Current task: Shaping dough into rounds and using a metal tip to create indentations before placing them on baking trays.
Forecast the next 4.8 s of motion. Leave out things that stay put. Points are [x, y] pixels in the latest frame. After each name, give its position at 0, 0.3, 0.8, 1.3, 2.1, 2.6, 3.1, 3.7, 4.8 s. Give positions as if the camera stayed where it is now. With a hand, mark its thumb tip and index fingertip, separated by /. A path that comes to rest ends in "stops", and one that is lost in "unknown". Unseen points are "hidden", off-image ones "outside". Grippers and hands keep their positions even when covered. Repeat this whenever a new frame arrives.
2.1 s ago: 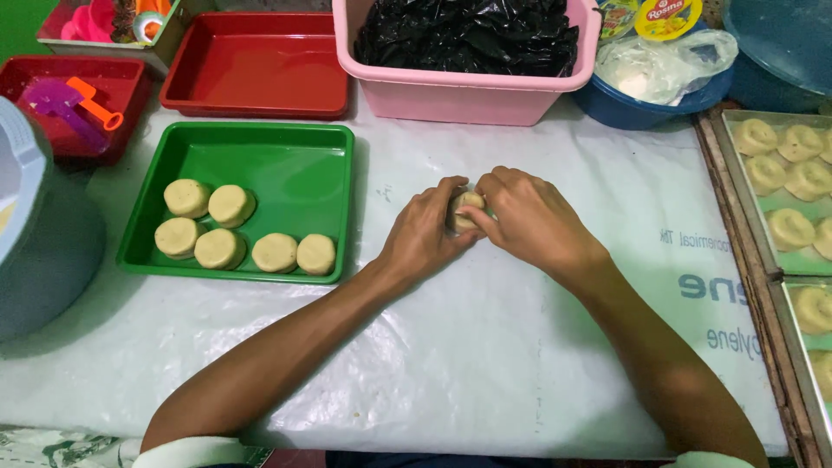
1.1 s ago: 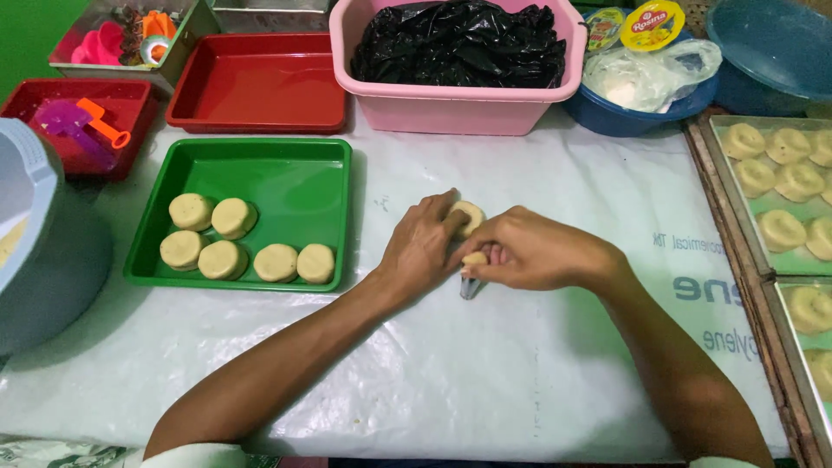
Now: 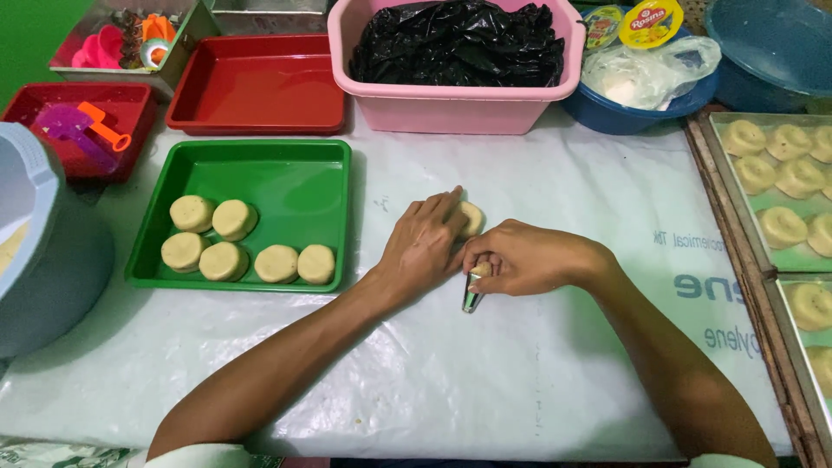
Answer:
pale dough round: [469, 218] [468, 219] [467, 218] [471, 221] [466, 220] [467, 220] [466, 222] [472, 210] outside
left hand: [467, 244]/[461, 222] [469, 242]/[460, 223] [473, 241]/[463, 205] [490, 262]/[465, 195] [480, 239]/[449, 194] [464, 224]/[450, 194] [464, 220]/[458, 210] [457, 207]/[448, 177] [819, 460]/outside
right hand: [479, 287]/[481, 279] [480, 289]/[483, 278] [494, 237]/[489, 234] [486, 212]/[486, 208] [478, 207]/[472, 206] [473, 205]/[469, 205] [471, 217]/[465, 205] [477, 208]/[469, 188] outside

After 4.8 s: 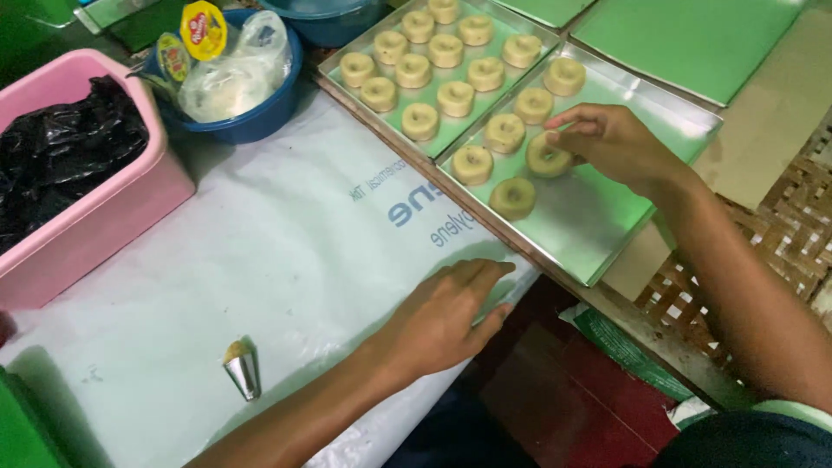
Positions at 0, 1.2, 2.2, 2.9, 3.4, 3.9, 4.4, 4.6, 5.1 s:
pale dough round: [549, 155] [471, 107] hidden hidden hidden hidden hidden hidden hidden
metal piping tip: [242, 372] [242, 372] [242, 372] [242, 372] [242, 372] [242, 372] [242, 372] [196, 390] [216, 389]
pale dough round: outside outside outside outside outside [174, 334] [171, 329] [177, 327] [179, 329]
left hand: [500, 307]/[508, 270] [282, 412]/[286, 382] [131, 456]/[129, 455] [127, 440]/[54, 421] [128, 443]/[122, 437] [116, 389]/[89, 354] [123, 362]/[118, 336] [126, 360]/[115, 336] [127, 363]/[119, 343]
right hand: [553, 141]/[545, 133] [389, 193]/[384, 187] outside outside outside [134, 344]/[120, 332] [143, 387]/[137, 383] [154, 417]/[144, 399] [173, 444]/[149, 429]

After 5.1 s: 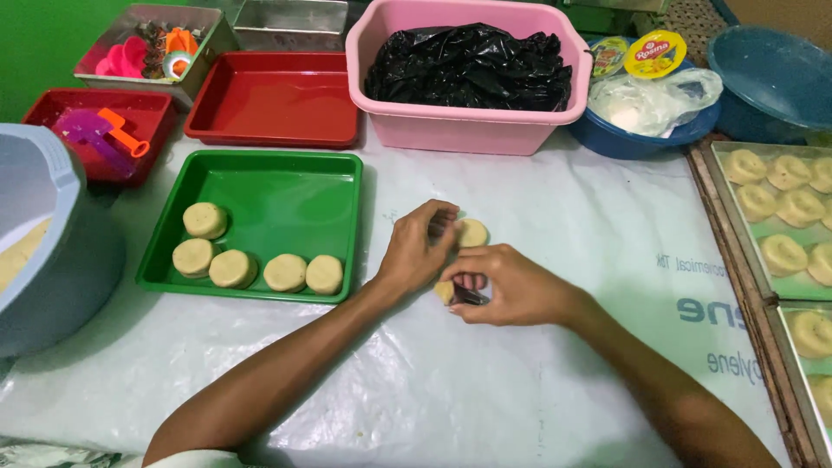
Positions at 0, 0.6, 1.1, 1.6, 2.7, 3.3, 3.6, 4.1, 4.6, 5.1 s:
metal piping tip: [462, 295] [484, 212] [476, 218] [478, 218] [474, 228] [477, 225] [472, 229] stops
left hand: [452, 231]/[457, 214] [476, 255]/[461, 222] stops
right hand: [455, 311]/[447, 286] [479, 224]/[480, 189] [479, 225]/[474, 196] [483, 222]/[476, 199] [487, 231]/[472, 225] [480, 227]/[486, 212] [479, 232]/[471, 226] [468, 237]/[469, 225] [475, 237]/[473, 226] [478, 234]/[471, 229]

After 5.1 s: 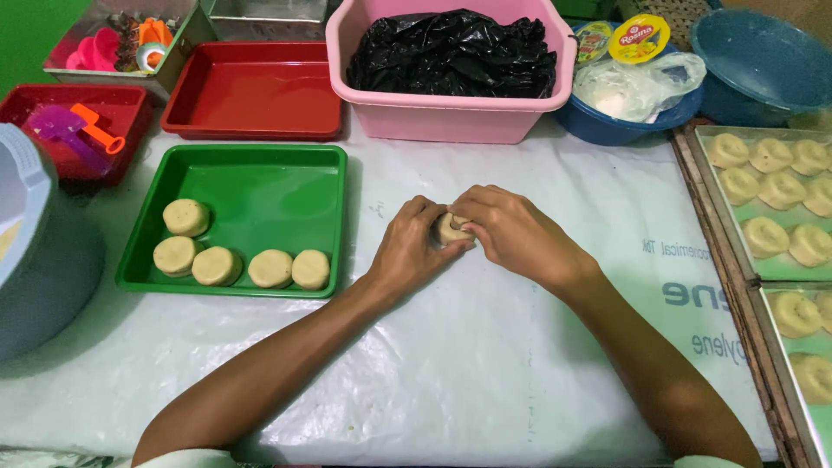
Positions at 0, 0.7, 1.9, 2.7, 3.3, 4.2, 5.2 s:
metal piping tip: [458, 222] [456, 225] [475, 214] [476, 274] [483, 272] stops
left hand: [466, 248]/[448, 216] [466, 248]/[448, 217] [466, 256]/[456, 230] [464, 254]/[456, 230] [464, 250]/[455, 230] [434, 237]/[457, 225] [440, 245]/[454, 227]
right hand: [466, 224]/[459, 219] [460, 230]/[458, 223] [476, 225]/[486, 210] [481, 271]/[492, 265] [494, 264]/[503, 262] [488, 238]/[483, 221] [487, 236]/[482, 219]

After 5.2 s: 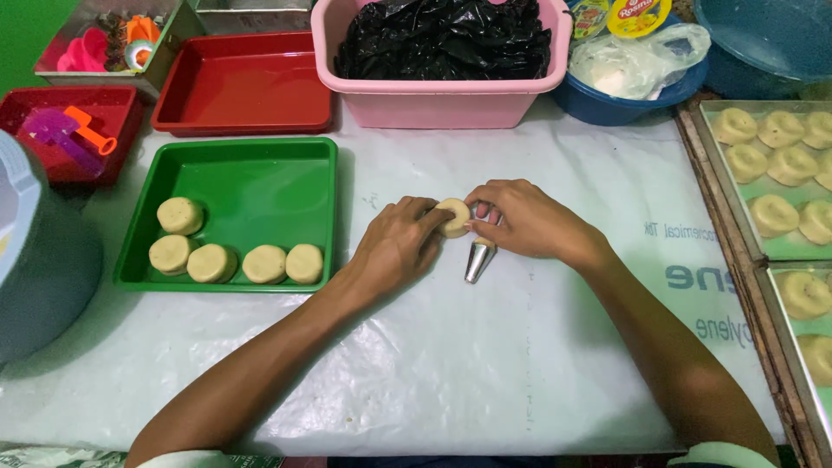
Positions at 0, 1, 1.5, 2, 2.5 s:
left hand: [434, 236]/[448, 217] [440, 236]/[451, 215] [449, 244]/[450, 218] [440, 218]/[435, 208] [441, 206]/[426, 175]
right hand: [481, 225]/[476, 208] [480, 224]/[476, 210] [470, 221]/[470, 201] [457, 219]/[456, 204] [455, 210]/[448, 190]

